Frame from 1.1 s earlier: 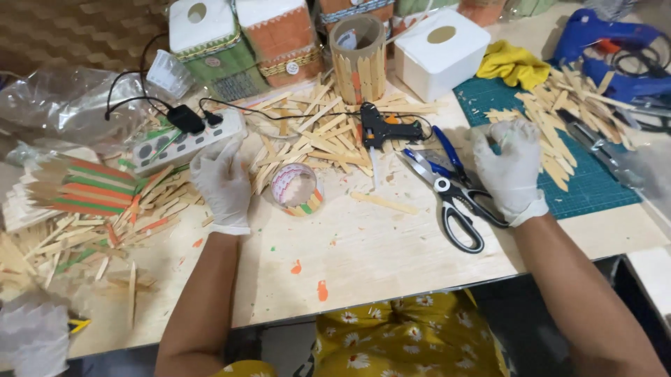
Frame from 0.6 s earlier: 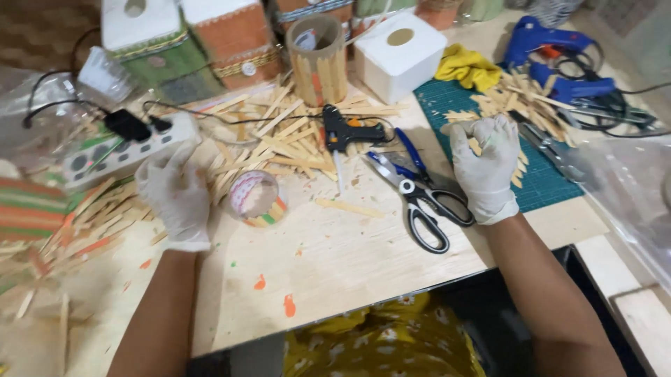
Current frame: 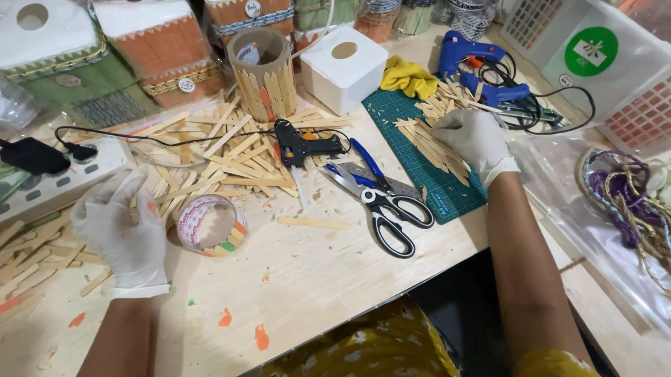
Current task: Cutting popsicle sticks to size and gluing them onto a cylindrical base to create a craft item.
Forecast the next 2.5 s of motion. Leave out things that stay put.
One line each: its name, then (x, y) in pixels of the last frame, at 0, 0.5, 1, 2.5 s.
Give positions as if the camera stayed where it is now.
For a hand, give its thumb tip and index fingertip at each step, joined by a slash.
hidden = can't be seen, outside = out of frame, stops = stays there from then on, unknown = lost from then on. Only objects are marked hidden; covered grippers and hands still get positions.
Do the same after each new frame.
left hand: (136, 194)/(141, 172) (141, 194)/(142, 173) (181, 194)/(210, 167) (314, 216)/(324, 222)
right hand: (434, 134)/(435, 132) (416, 122)/(424, 129) (382, 234)/(399, 203) (354, 237)/(373, 210)

